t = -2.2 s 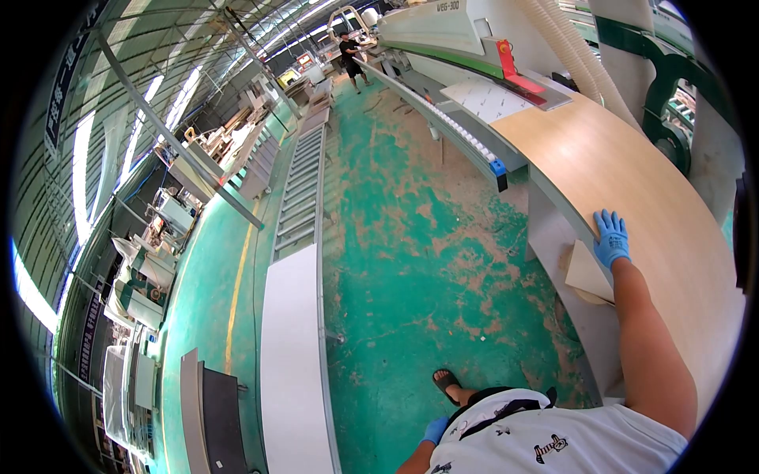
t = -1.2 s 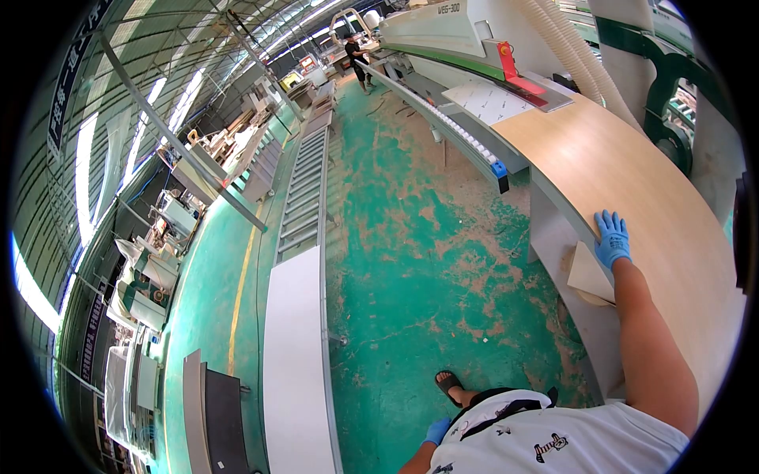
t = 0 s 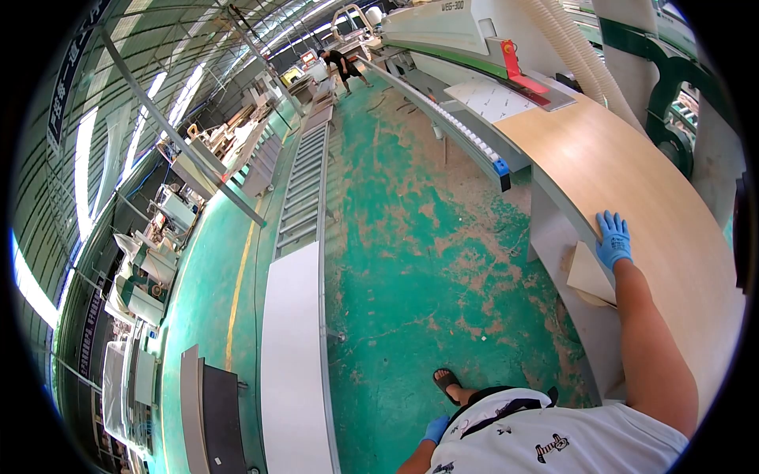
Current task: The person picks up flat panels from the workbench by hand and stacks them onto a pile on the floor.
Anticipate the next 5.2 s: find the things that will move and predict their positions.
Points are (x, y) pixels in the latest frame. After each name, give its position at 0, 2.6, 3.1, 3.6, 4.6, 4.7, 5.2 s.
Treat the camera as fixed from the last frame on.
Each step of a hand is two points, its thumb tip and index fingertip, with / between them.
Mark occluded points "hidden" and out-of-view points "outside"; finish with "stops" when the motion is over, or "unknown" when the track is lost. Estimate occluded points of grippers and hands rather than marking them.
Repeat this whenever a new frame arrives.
narrow gray panel strip: hidden hidden (556, 98) (556, 98) (563, 83) (561, 78) (557, 93)
left hand: (449, 421)/(449, 420) (449, 422)/(448, 420) (449, 422)/(448, 420) (460, 424)/(460, 422) (530, 261)/(531, 270) (531, 266)/(531, 273) (538, 220)/(543, 226)

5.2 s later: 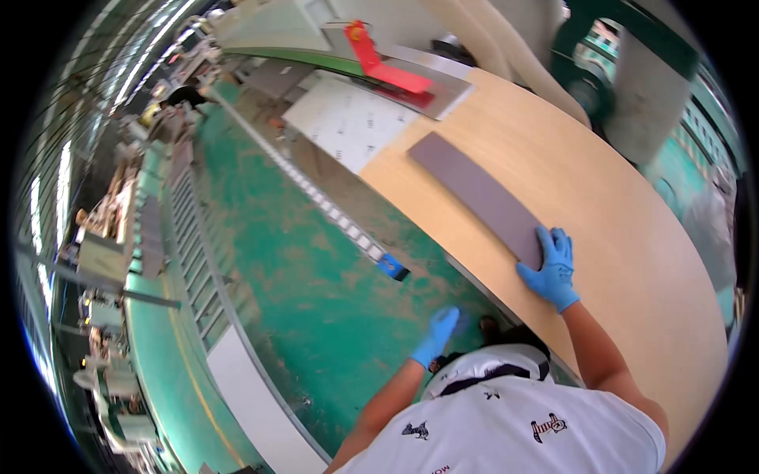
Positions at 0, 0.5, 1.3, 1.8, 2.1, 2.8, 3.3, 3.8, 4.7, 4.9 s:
narrow gray panel strip: (479, 194) (470, 268) (369, 286) (425, 311) (422, 305) (365, 326) (373, 315) (412, 282) (585, 404) (622, 435)
long gray grooved panel: (276, 77) (276, 77) (276, 77) (276, 77) (276, 77) (396, 122) (430, 141) (474, 168) (632, 390) (647, 427)
left hand: (455, 308)/(462, 306) (474, 273)/(486, 274) (408, 317)/(404, 295) (433, 343)/(430, 317) (434, 337)/(430, 316) (367, 336)/(365, 319) (368, 324)/(371, 308) (402, 286)/(409, 272) (557, 411)/(561, 398) (594, 430)/(600, 420)
right hand: (526, 273)/(546, 235) (517, 333)/(535, 292) (453, 282)/(429, 252) (424, 194)/(382, 219) (436, 228)/(412, 236) (434, 177)/(434, 147) (452, 185)/(457, 156) (510, 232)/(514, 199) (598, 459)/(619, 455) outside

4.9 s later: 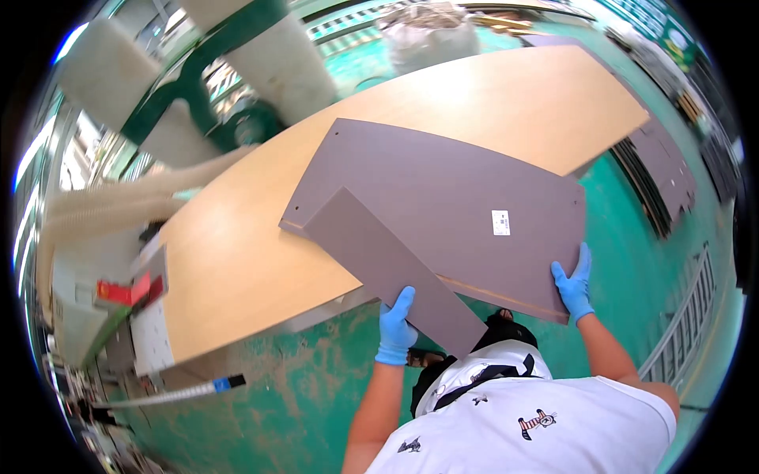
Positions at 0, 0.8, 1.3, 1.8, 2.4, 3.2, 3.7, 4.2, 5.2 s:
narrow gray panel strip: (391, 270) (524, 137) (538, 126) stops
long gray grooved panel: (445, 211) (633, 133) (655, 136) (698, 177) (701, 184) (676, 177) (674, 173) hidden hidden
left hand: (409, 290)/(409, 277) (509, 121)/(504, 129) (627, 143)/(629, 152) (684, 178)/(681, 179) (691, 185)/(690, 188) (668, 175)/(665, 179) (676, 206)/(675, 211) (673, 261)/(671, 264) (624, 352)/(620, 354)
right hand: (558, 266)/(582, 244) (648, 194)/(645, 198) (674, 199)/(670, 202) (707, 232)/(704, 235) (713, 226)/(711, 230) (689, 202)/(689, 206) (688, 199)/(686, 203) (685, 226)/(683, 228) (621, 311)/(603, 315)

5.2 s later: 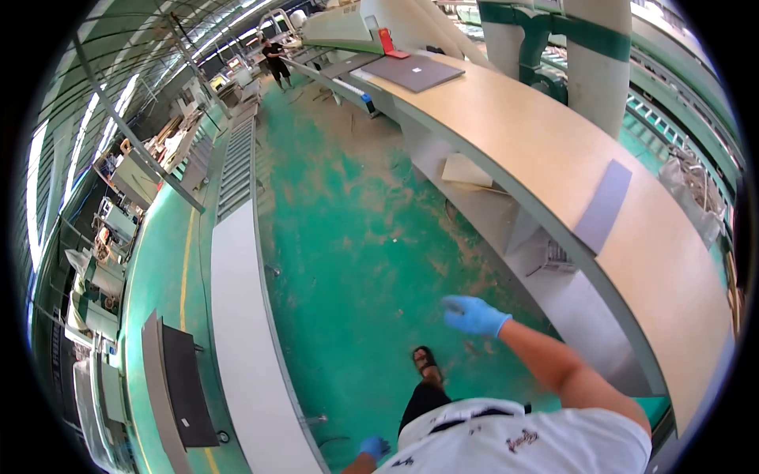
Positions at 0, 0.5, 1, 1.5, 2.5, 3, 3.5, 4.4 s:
narrow gray panel strip: (604, 206) (604, 206) (604, 206) (604, 206) (647, 228) (674, 258) hidden hidden
long gray grooved panel: (412, 72) (412, 72) (432, 78) (461, 108) (571, 160) (622, 202) (645, 216) (645, 253)
squarish gray labeled panel: (349, 65) (349, 65) (349, 65) (349, 65) (349, 65) (349, 65) (349, 65) (371, 71)
left hand: (389, 439)/(387, 438) (347, 266)/(351, 271) (368, 170)/(374, 178) (439, 121)/(428, 108) (561, 144)/(561, 130) (610, 202)/(619, 188) (441, 117)/(438, 111) (368, 92)/(364, 100)
right hand: (450, 313)/(447, 298) (439, 153)/(444, 148) (444, 101)/(453, 92) (446, 149)/(466, 139) (632, 237)/(650, 240) (663, 268)/(675, 279) (625, 235)/(639, 238) (404, 131)/(410, 129)

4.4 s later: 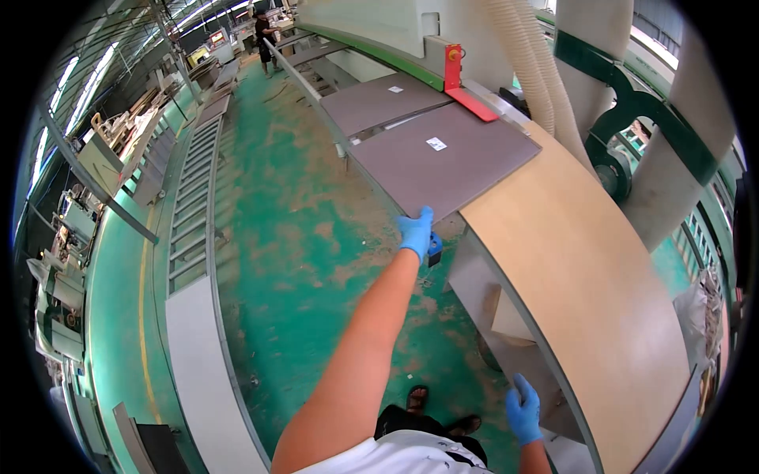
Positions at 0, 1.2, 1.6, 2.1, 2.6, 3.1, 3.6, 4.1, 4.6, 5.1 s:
squarish gray labeled panel: (441, 156) (588, 404) hidden hidden hidden (685, 417) stops
squarish gray panel with drilled holes: (382, 101) (382, 101) (382, 101) (382, 101) (382, 101) (382, 101) (440, 152) (460, 182) (505, 279) (592, 406)
left hand: (427, 208)/(411, 214) (489, 376)/(492, 377) (612, 452)/(609, 451) (635, 470)/(633, 466) (591, 410)/(590, 400) (406, 246)/(407, 251) (419, 198)/(403, 204) (446, 245)/(440, 247) (432, 354)/(447, 359) (546, 407)/(545, 404)
right hand: (513, 392)/(518, 377) (572, 458)/(556, 458) unknown

